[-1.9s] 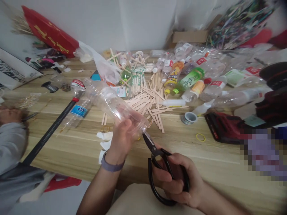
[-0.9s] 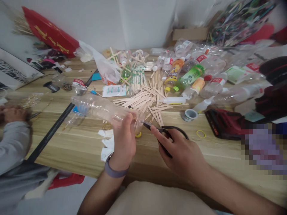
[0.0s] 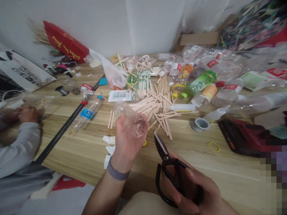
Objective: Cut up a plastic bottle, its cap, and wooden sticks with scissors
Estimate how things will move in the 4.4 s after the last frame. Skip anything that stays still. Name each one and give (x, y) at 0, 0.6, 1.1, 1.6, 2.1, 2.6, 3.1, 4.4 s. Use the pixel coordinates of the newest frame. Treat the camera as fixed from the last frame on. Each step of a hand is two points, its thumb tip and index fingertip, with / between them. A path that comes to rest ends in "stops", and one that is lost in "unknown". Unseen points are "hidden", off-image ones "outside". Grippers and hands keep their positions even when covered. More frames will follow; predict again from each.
clear unlabeled plastic bottle: (132, 120) (132, 120) (129, 121) (120, 119) (119, 122) (117, 125) stops
black-handled scissors: (172, 170) (167, 165) (167, 161) (178, 152) (177, 162) (175, 171) (176, 164) (173, 157)
left hand: (125, 112)/(134, 112) (129, 116)/(135, 119) (131, 116)/(134, 120) (133, 116)/(134, 118) (137, 124)/(132, 123) (135, 129)/(134, 127) stops
right hand: (184, 168)/(161, 162) (176, 163)/(155, 147) (166, 182)/(157, 147) (176, 163)/(166, 147) (177, 176)/(167, 154) (181, 163)/(164, 161) (178, 165)/(165, 147) (183, 166)/(166, 151)

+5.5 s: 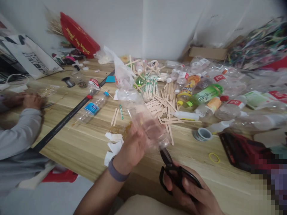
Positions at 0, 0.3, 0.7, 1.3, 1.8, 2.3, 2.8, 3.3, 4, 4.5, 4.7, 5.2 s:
clear unlabeled plastic bottle: (146, 121) (138, 125) (135, 125) (128, 118) (131, 116) (125, 115) (127, 118) (131, 117) (127, 115) (124, 113) (122, 112) (127, 114)
black-handled scissors: (175, 174) (170, 170) (170, 172) (171, 162) (166, 172) (165, 162) (168, 159) (167, 176) (163, 170) (167, 160) (167, 166) (171, 166)
left hand: (142, 129)/(145, 115) (142, 122)/(143, 123) (144, 126)/(141, 125) (141, 121)/(139, 121) (140, 122)/(138, 118) (138, 121)/(135, 119) (140, 121)/(137, 120) (140, 124)/(138, 115) (139, 121)/(135, 116) unknown
right hand: (182, 178)/(163, 164) (173, 176)/(161, 157) (175, 181)/(161, 160) (182, 178)/(165, 156) (171, 166)/(155, 164) (167, 166)/(156, 153) (177, 173)/(161, 153) (176, 169)/(159, 167) (166, 167)/(151, 161) (172, 173)/(158, 150) (170, 169)/(157, 150) (171, 173)/(157, 152)

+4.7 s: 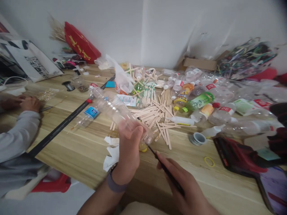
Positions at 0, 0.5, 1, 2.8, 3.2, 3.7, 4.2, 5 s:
clear unlabeled plastic bottle: (123, 117) (128, 118) (137, 124) (128, 119) (134, 115) (129, 116) (137, 119) (142, 122)
black-handled scissors: (165, 170) (169, 169) (170, 180) (169, 164) (169, 172) (169, 157) (168, 172) (171, 170)
left hand: (142, 126)/(132, 121) (143, 125)/(137, 123) (141, 127)/(142, 120) (146, 125)/(138, 123) (148, 126)/(141, 117) (145, 123)/(135, 117) (146, 125)/(143, 116) (145, 120)/(145, 118)
right hand: (168, 172)/(156, 153) (169, 176)/(156, 156) (177, 173)/(155, 170) (178, 176)/(163, 154) (173, 166)/(154, 166) (179, 168)/(162, 148) (172, 169)/(154, 164) (173, 163)/(171, 184)

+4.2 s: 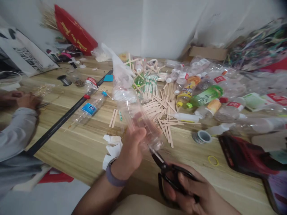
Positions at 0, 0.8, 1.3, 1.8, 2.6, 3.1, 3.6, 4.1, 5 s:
clear unlabeled plastic bottle: (137, 118) (143, 121) (140, 121) (152, 128) (161, 132) (162, 134) (150, 127) (148, 134) (147, 132)
black-handled scissors: (170, 176) (173, 174) (199, 160) (196, 156) (189, 144) (189, 144) (189, 161) (208, 184) (194, 170)
left hand: (147, 127)/(144, 115) (146, 119)/(146, 117) (131, 112)/(144, 114) (140, 118)/(156, 119) (153, 121)/(173, 133) (153, 122)/(168, 131) (143, 123)/(153, 126) (139, 123)/(152, 130) (146, 127)/(152, 122)
right hand: (175, 173)/(155, 165) (176, 166)/(173, 188) (189, 168)/(194, 150) unknown

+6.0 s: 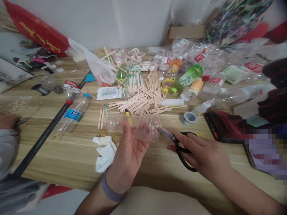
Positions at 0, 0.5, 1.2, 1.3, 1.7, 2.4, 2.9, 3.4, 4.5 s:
black-handled scissors: (181, 144) (176, 153) (179, 153) (180, 154) (178, 150) (182, 144) (184, 143) (186, 146) (179, 153)
left hand: (125, 120)/(138, 114) (127, 120)/(135, 122) (128, 119)/(139, 118) (128, 119)/(138, 118) (129, 120)/(140, 118) (131, 120)/(141, 119) (133, 121)/(143, 119) (130, 119)/(141, 116) (127, 120)/(138, 115)
right hand: (176, 146)/(170, 133) (170, 153)/(165, 140) (167, 156)/(167, 141) (169, 156)/(168, 140) (168, 151)/(170, 136) (174, 142)/(172, 133) (187, 139)/(176, 132) (175, 153)/(176, 133) (168, 154)/(171, 138)

